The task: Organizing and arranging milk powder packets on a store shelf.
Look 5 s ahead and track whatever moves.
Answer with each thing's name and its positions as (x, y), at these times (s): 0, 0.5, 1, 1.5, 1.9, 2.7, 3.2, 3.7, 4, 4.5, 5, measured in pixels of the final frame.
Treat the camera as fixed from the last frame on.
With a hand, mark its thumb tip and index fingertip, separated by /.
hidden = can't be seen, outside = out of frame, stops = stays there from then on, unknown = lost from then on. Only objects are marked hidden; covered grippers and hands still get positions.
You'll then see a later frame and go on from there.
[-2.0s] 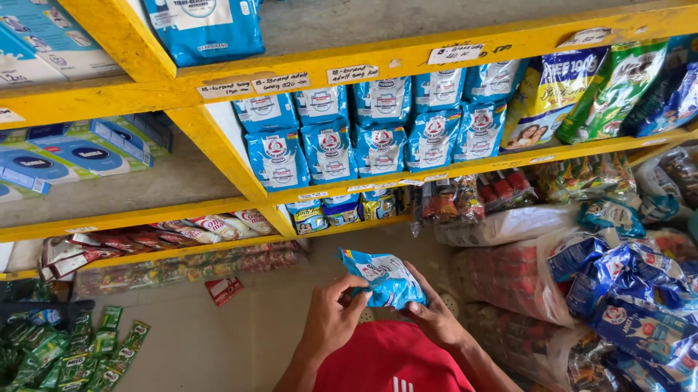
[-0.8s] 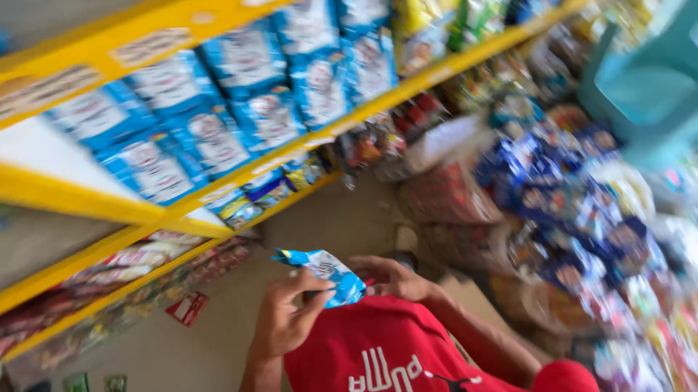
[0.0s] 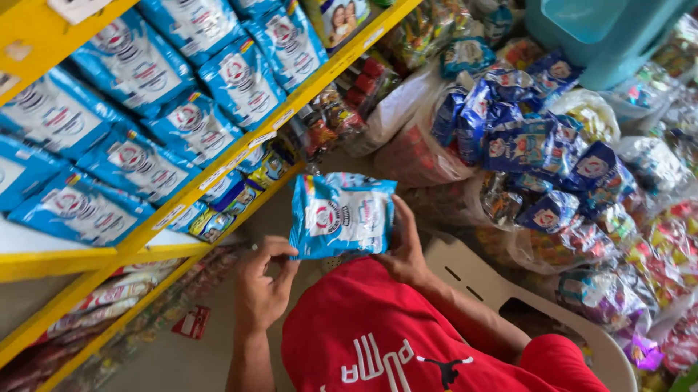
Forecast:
blue Bear Brand milk powder packet: (342, 217) (352, 216) (354, 222) (319, 230) (314, 247) (297, 262) (293, 257) (301, 258) (295, 255) (281, 255) (264, 257)
left hand: (298, 257)/(293, 251) (275, 245)/(273, 237) (279, 244)/(272, 243) (273, 260)/(272, 252) (271, 258)/(276, 262) (262, 273)/(266, 268) (253, 267)/(260, 263) (274, 275)/(281, 271) (273, 272)/(277, 265) (263, 270)/(268, 265) (251, 281)/(259, 274)
right hand: (365, 251)/(394, 196) (366, 249)/(409, 230) (363, 243)/(403, 239) (364, 248)/(364, 212) (349, 236)/(335, 229) (336, 258)/(336, 261) (341, 250)/(335, 249) (336, 258)/(338, 252) (330, 248)/(337, 248) (324, 259)/(330, 256) (319, 263)/(321, 259)

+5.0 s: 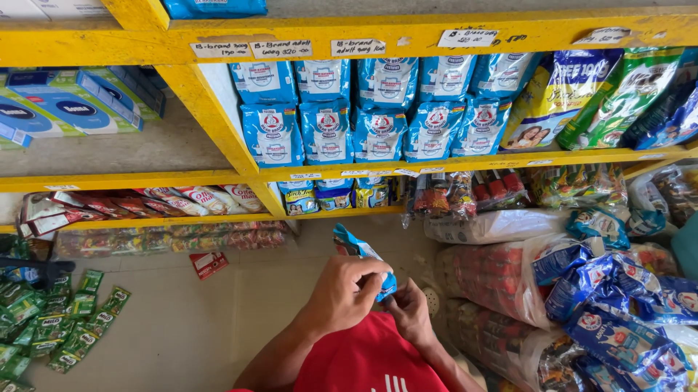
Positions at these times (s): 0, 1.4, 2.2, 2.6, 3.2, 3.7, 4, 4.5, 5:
blue Bear Brand milk powder packet: (370, 260) (376, 254) (362, 252) (397, 282) (395, 271) (389, 268) (392, 272) (383, 280) (370, 270)
left hand: (382, 273)/(387, 273) (371, 265)/(381, 264) (348, 232)/(353, 226) (381, 278)/(390, 275) (386, 264)/(371, 238) (367, 250)/(361, 250) (373, 256)/(366, 258) (366, 252)/(363, 254) (339, 237)/(344, 242)
right hand: (388, 297)/(392, 294) (406, 277)/(408, 275) (419, 302)/(417, 296) (423, 281)/(402, 266) (414, 287)/(403, 263) (416, 267)/(429, 251) (424, 247)/(430, 242) (412, 254)/(411, 250) (424, 259)/(416, 221)

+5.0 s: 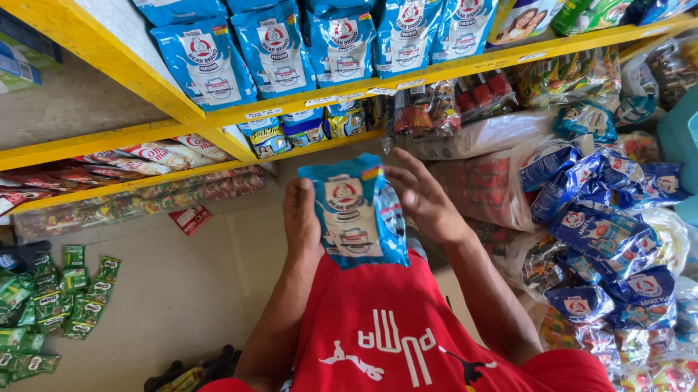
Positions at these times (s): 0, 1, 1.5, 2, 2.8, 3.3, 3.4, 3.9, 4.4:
blue Bear Brand milk powder packet: (352, 213) (367, 240) (354, 241) (355, 238) (368, 256) (363, 265) (366, 270) (363, 269) (357, 263)
left hand: (313, 183)/(320, 186) (336, 219)/(331, 200) (324, 218)/(317, 210) (315, 220)/(309, 215) (329, 249)/(322, 237) (323, 251)/(313, 241) (326, 255)/(316, 244) (333, 253)/(329, 245) (326, 266)/(323, 252)
right hand: (408, 195)/(397, 152) (418, 268)/(404, 237) (421, 240)/(420, 219) (428, 237)/(424, 224) (442, 250)/(432, 227) (430, 267)/(413, 241) (437, 271)/(419, 246) (434, 270)/(410, 239) (434, 258)/(412, 243)

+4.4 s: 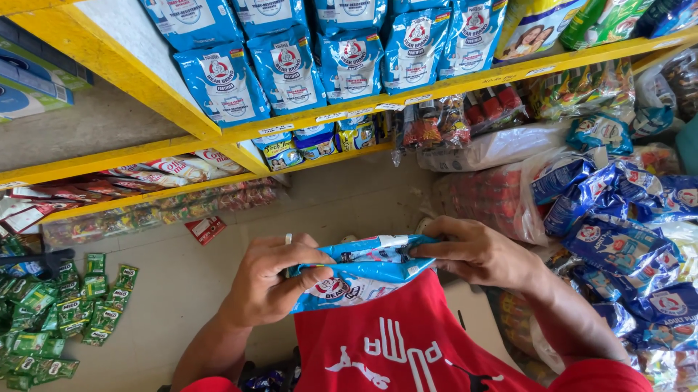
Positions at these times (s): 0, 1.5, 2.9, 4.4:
blue Bear Brand milk powder packet: (361, 272) (362, 274) (378, 270) (340, 272)
left hand: (330, 275)/(327, 261) (324, 297)/(312, 280) (317, 250)/(315, 241) (297, 293)/(288, 272)
right hand: (438, 268)/(416, 253) (449, 278)/(432, 261) (453, 247)/(449, 232) (403, 265)/(396, 240)

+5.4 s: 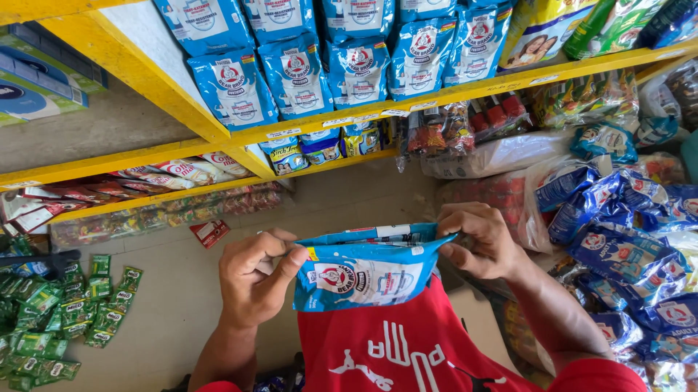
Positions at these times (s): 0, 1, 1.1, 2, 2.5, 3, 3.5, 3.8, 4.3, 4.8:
blue Bear Brand milk powder packet: (369, 269) (371, 264) (371, 268) (382, 268) (382, 261) (407, 207) (401, 211) (370, 209) (362, 214) (367, 217)
left hand: (301, 251)/(284, 260) (309, 258)/(294, 259) (314, 260)/(297, 262) (326, 269)/(311, 270) (315, 241)/(303, 241) (367, 242)/(358, 188) (363, 237)/(372, 218) (336, 214)/(345, 205) (345, 222)/(351, 212) (343, 224)/(345, 219)
right hand: (441, 248)/(443, 236) (432, 275)/(418, 252) (436, 278)/(424, 253) (449, 269)/(459, 254) (455, 235)/(460, 209) (462, 171)/(449, 167) (440, 181)/(424, 181) (431, 210)/(405, 194) (408, 233)/(394, 207) (422, 228)/(413, 221)

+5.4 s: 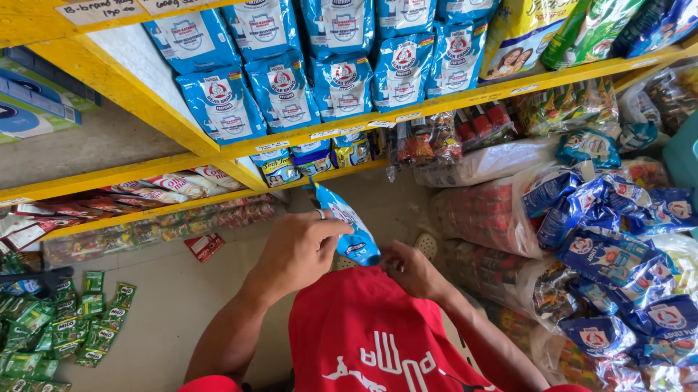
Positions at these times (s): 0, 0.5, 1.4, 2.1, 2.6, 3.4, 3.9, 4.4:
blue Bear Brand milk powder packet: (348, 226) (355, 247) (373, 217) (384, 209) (370, 160) outside outside outside
left hand: (338, 233)/(347, 230) (325, 267)/(336, 270) (353, 221)/(321, 162) (373, 237)/(348, 177) (346, 212)/(318, 166) outside outside outside
right hand: (384, 266)/(379, 256) (384, 261)/(368, 209) (381, 250)/(373, 214) (388, 241)/(385, 211) (392, 209)/(391, 161) outside outside outside

